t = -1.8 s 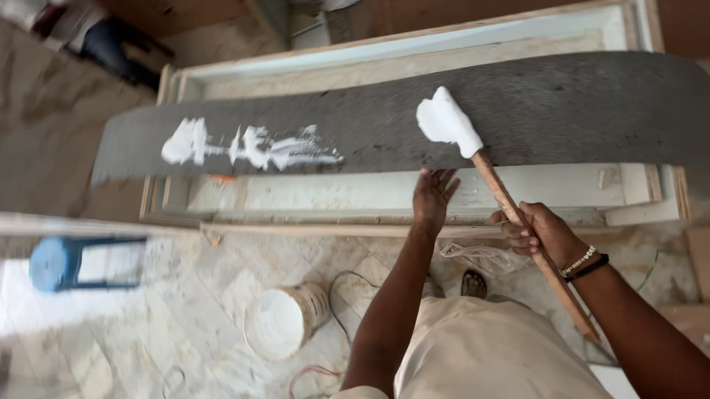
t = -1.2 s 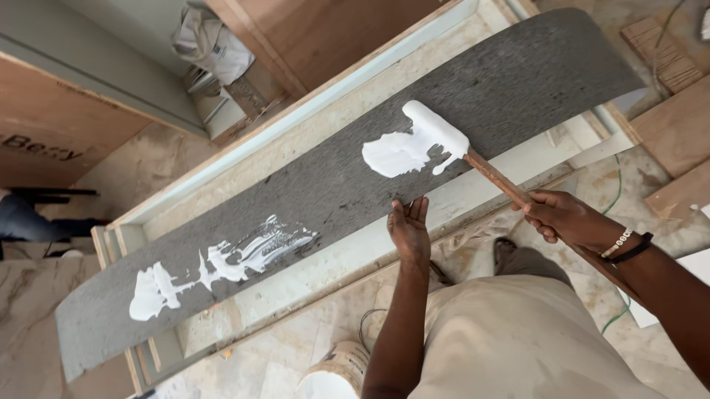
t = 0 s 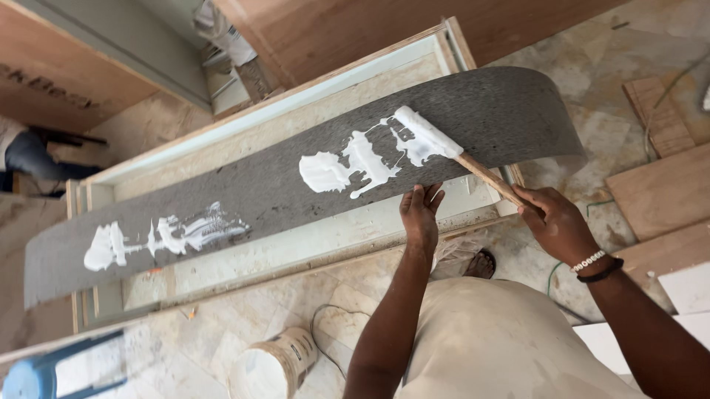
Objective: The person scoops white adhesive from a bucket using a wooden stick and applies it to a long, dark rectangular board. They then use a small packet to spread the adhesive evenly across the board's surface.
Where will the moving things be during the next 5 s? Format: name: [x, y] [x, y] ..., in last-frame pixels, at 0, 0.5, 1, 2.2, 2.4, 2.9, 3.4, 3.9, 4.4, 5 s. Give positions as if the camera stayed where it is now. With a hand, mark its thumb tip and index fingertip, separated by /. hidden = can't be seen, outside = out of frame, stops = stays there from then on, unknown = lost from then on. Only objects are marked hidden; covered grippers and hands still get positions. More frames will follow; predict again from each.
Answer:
wooden stick with white-coated tip: [501, 186] [520, 174] [518, 157] [575, 157] [638, 176] [459, 254] outside outside [286, 379] outside
long dark grey laminate strip: [297, 186] [301, 183] [318, 174] [317, 172] [303, 180] [275, 100] stops
left hand: [417, 185]/[425, 187] [411, 189]/[417, 188] [418, 182]/[425, 176] [416, 183]/[421, 175] [414, 184]/[422, 177] [418, 316]/[451, 306] outside outside [290, 387]/[293, 386] outside
right hand: [519, 209]/[516, 186] [544, 200]/[550, 182] [552, 190]/[555, 175] [613, 187]/[600, 191] [661, 189]/[634, 201] [472, 276]/[457, 276] outside outside [295, 373]/[300, 374] outside

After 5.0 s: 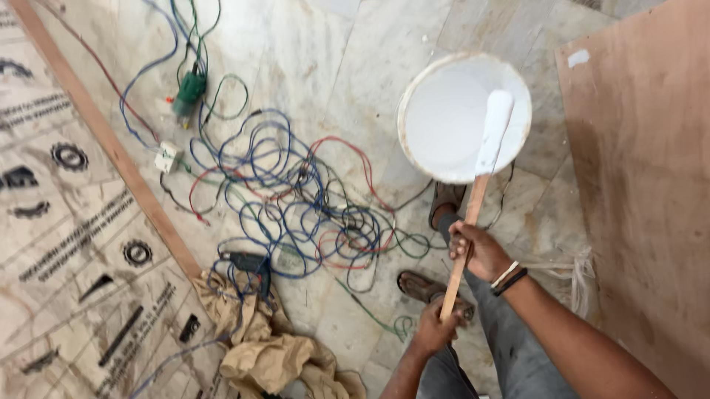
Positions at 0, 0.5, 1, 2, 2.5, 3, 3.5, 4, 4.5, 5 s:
wooden stick with white-coated tip: [475, 205] [469, 243] [452, 244] [520, 259] hidden hidden outside outside outside outside
left hand: [460, 311]/[461, 303] [448, 347]/[449, 335] [438, 332]/[440, 321] [479, 315]/[461, 290] [670, 326]/[659, 279] outside outside outside outside outside
right hand: [462, 221]/[453, 230] [454, 282]/[442, 267] [445, 312]/[433, 280] [514, 336]/[465, 294] unknown

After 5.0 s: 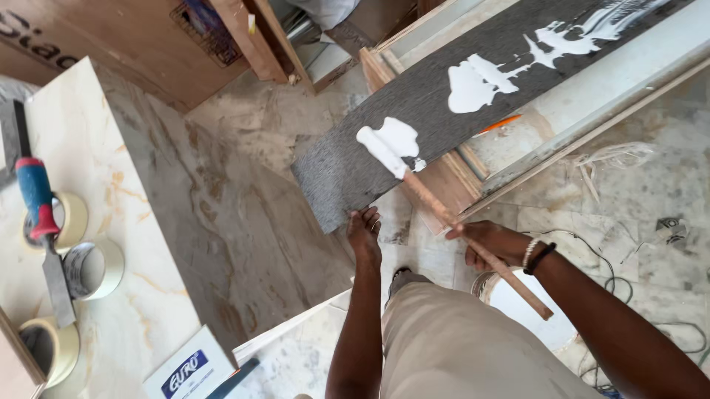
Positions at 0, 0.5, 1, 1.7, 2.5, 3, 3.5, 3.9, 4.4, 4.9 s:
wooden stick with white-coated tip: [449, 219] [451, 220] [441, 227] [431, 228] [564, 320] [585, 368] outside outside outside outside
long dark grey laminate strip: [566, 44] [546, 50] [482, 85] [480, 88] [433, 108] stops
left hand: [353, 214]/[366, 210] [331, 215]/[339, 216] [331, 219]/[340, 217] [331, 219]/[340, 217] [327, 248]/[351, 240] [435, 311]/[450, 315] [437, 339]/[451, 343] outside outside outside
right hand: [460, 224]/[452, 241] [468, 234]/[461, 244] [457, 235]/[451, 258] [444, 238]/[440, 259] [604, 361]/[581, 374] unknown

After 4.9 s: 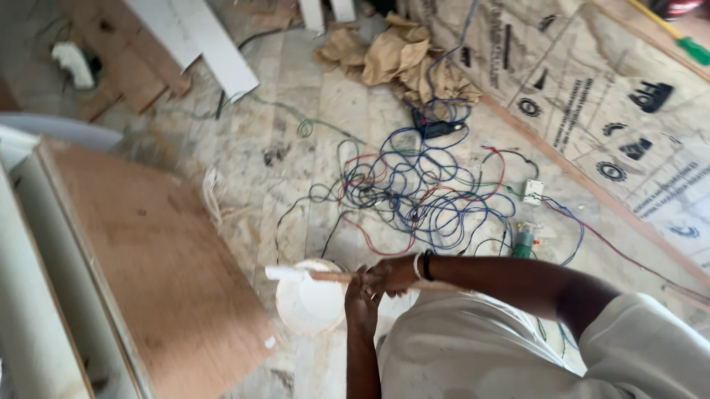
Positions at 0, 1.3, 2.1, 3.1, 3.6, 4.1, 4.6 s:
wooden stick with white-coated tip: [361, 279] [339, 328] [316, 296] [351, 324] [377, 316] [361, 288] [352, 269]
left hand: [353, 278]/[366, 271] [331, 333]/[355, 327] [342, 370]/[348, 367] [366, 356]/[369, 347] [398, 316]/[397, 309] [381, 287]/[378, 289] [362, 261]/[361, 268]
right hand: [367, 290]/[379, 294] [359, 336]/[357, 331] [327, 309]/[331, 307] [396, 320]/[387, 318] [448, 313]/[449, 330] [415, 265]/[435, 288] [391, 235]/[414, 252]

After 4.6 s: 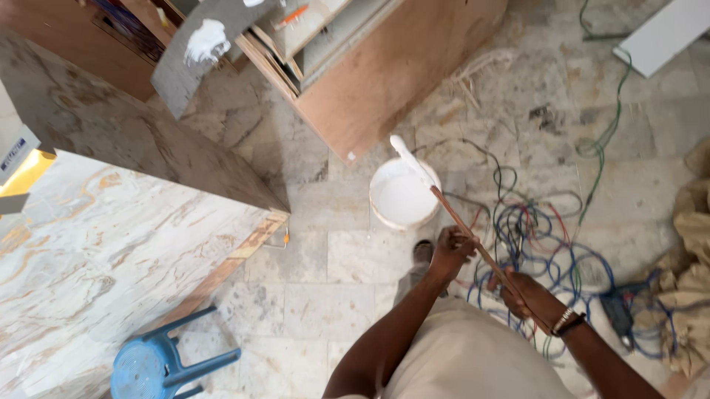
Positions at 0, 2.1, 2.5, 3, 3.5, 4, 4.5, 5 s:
wooden stick with white-coated tip: [464, 228] outside outside outside outside outside outside outside
long dark grey laminate strip: [209, 40] [209, 40] [209, 40] [209, 40] outside stops
left hand: [475, 238]/[464, 236] outside outside outside outside outside stops
right hand: [511, 267]/[493, 291] outside outside outside outside outside outside outside

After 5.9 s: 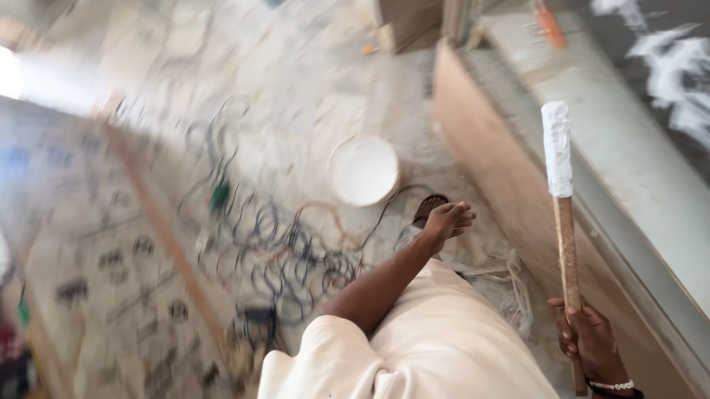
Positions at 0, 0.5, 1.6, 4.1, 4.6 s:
wooden stick with white-coated tip: [567, 249] [446, 233] [351, 188] hidden [311, 177]
round white bucket lid: hidden outside hidden outside [197, 322]
left hand: [464, 204]/[469, 209] [386, 230]/[395, 228] [279, 275]/[288, 268] outside [241, 353]/[237, 343]
right hand: [567, 306]/[551, 303] [472, 262]/[470, 264] [353, 187]/[360, 189] unknown

